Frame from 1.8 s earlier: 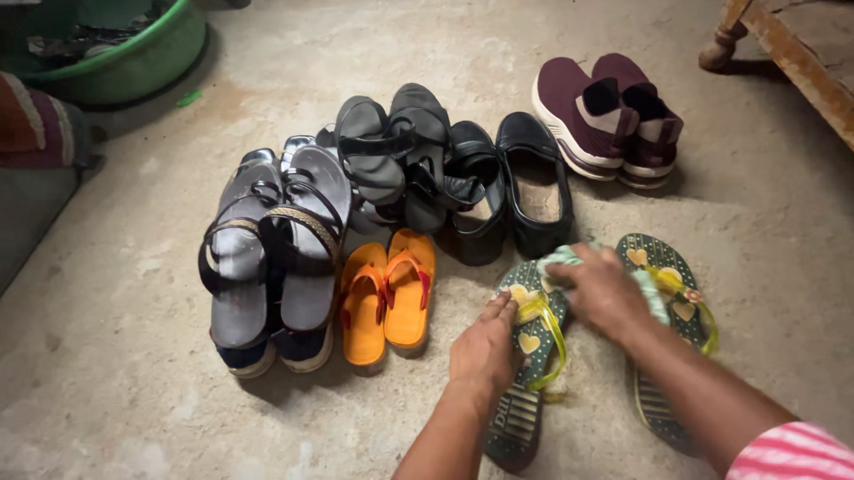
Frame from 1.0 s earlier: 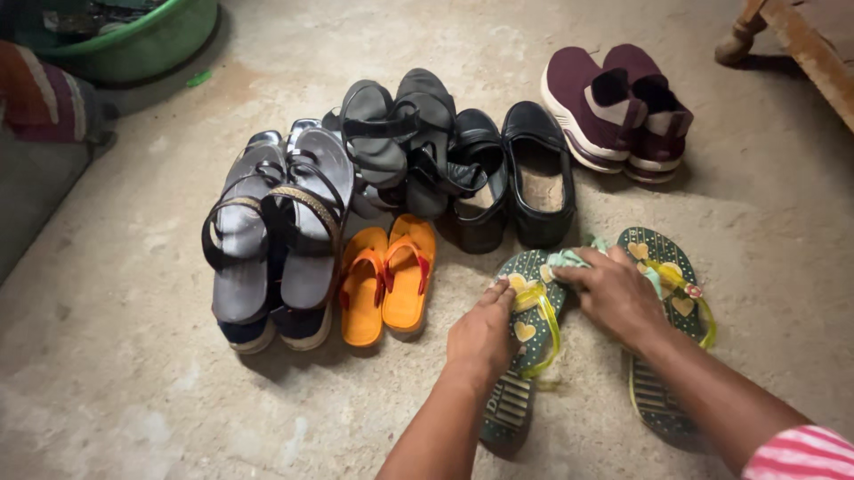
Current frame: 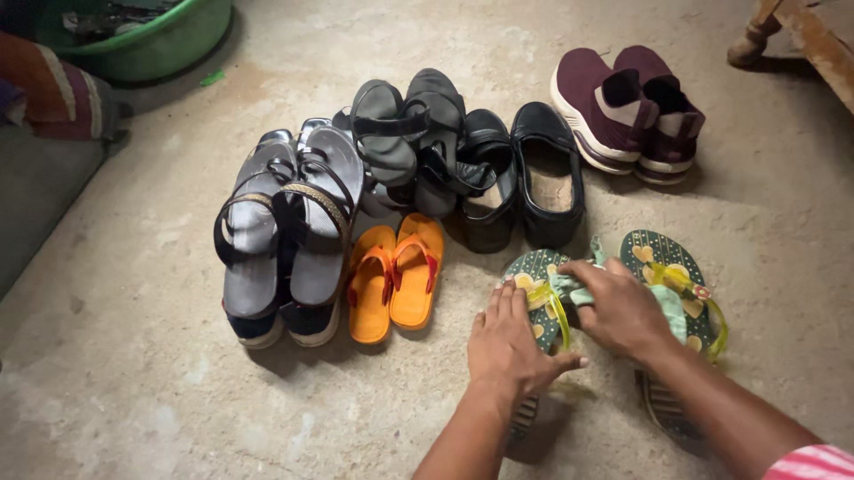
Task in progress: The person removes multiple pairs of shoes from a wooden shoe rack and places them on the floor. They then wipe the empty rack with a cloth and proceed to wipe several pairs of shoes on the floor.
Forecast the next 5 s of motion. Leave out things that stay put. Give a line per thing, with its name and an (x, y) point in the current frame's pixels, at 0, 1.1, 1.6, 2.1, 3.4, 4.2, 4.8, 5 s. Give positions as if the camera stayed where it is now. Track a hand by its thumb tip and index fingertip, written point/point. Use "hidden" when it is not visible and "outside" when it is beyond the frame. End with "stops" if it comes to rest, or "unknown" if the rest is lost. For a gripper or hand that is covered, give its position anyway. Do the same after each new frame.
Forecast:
green heart-patterned flip-flop: (536, 336) (534, 342) (534, 340) (535, 338) (532, 339) (557, 346) (546, 325) (549, 325)
light green cloth: (600, 283) (605, 303) (606, 296) (599, 291) (580, 280) (624, 312) (611, 314) (612, 323)
left hand: (580, 362)/(510, 283) (527, 323)/(514, 274) (538, 326)/(516, 274) (543, 327)/(518, 274) (541, 332)/(519, 276) (571, 336)/(579, 317) (538, 340)/(569, 292) (526, 332)/(570, 296)
right hand: (590, 312)/(566, 271) (583, 328)/(552, 287) (583, 321)/(553, 289) (567, 319)/(558, 281) (572, 316)/(556, 283) (601, 294)/(624, 265) (596, 335)/(593, 296) (619, 349)/(602, 310)

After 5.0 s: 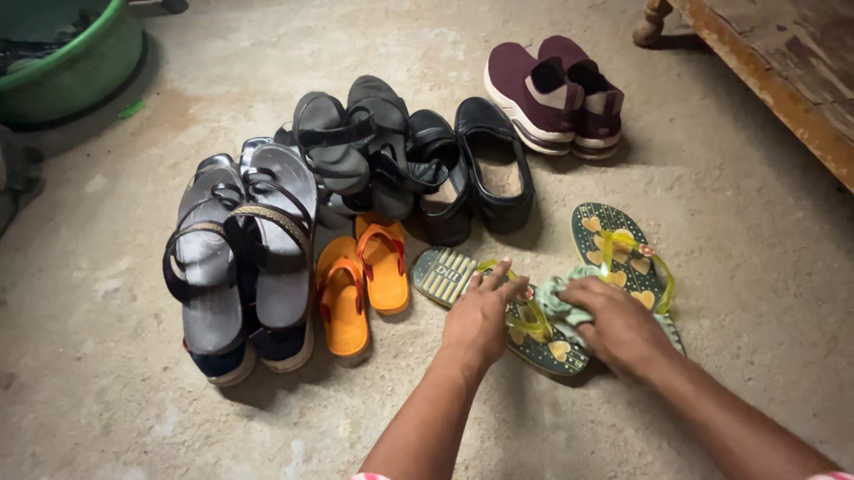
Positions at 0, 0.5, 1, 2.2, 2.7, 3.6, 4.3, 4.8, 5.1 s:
green heart-patterned flip-flop: (514, 313) (514, 313) (523, 321) (471, 327) (475, 315) (476, 297) (477, 280) (485, 276) (478, 274)
light green cloth: (571, 301) (564, 297) (557, 295) (518, 323) (503, 288) (533, 313) (524, 259) (530, 224) (528, 279)
left hand: (494, 324)/(529, 282) (506, 329)/(528, 276) (530, 293)/(517, 271) (449, 277)/(435, 270) (463, 287)/(449, 263) (471, 266)/(445, 236) (480, 247)/(450, 209) (492, 245)/(463, 202) (482, 245)/(454, 197)
right hand: (581, 324)/(560, 290) (572, 317)/(552, 281) (560, 313)/(545, 277) (500, 312)/(490, 269) (484, 268)/(491, 243) (507, 287)/(508, 266) (505, 237)/(514, 208) (507, 193)/(523, 170) (508, 253)/(521, 231)

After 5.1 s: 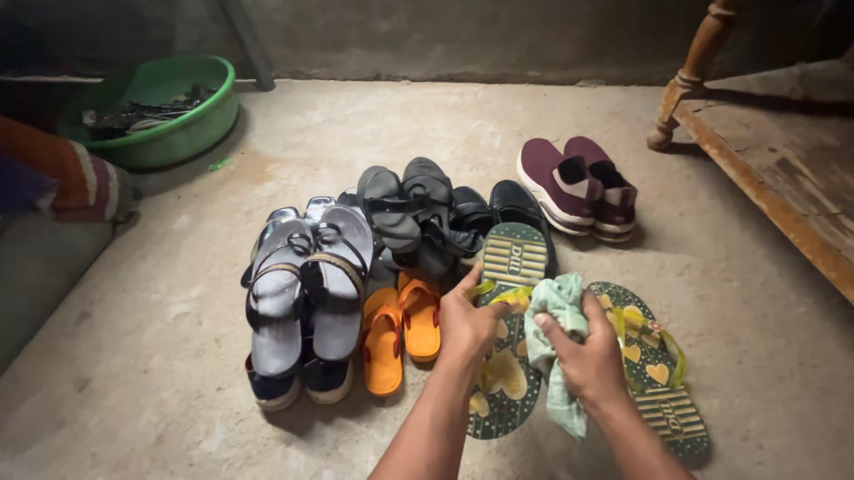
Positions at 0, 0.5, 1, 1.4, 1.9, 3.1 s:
green heart-patterned flip-flop: (510, 331) (516, 337) (520, 349) (511, 350) (516, 297) (488, 290)
light green cloth: (555, 340) (565, 320) (579, 302) (577, 313) (591, 317) (572, 335)
left hand: (516, 306)/(493, 262) (520, 313)/(503, 267) (532, 326)/(512, 276) (525, 332)/(510, 283) (525, 315)/(449, 253) (498, 302)/(453, 307)
right hand: (538, 315)/(551, 297) (549, 294)/(563, 277) (565, 272)/(580, 257) (555, 288)/(576, 272) (585, 286)/(613, 276) (553, 310)/(595, 297)

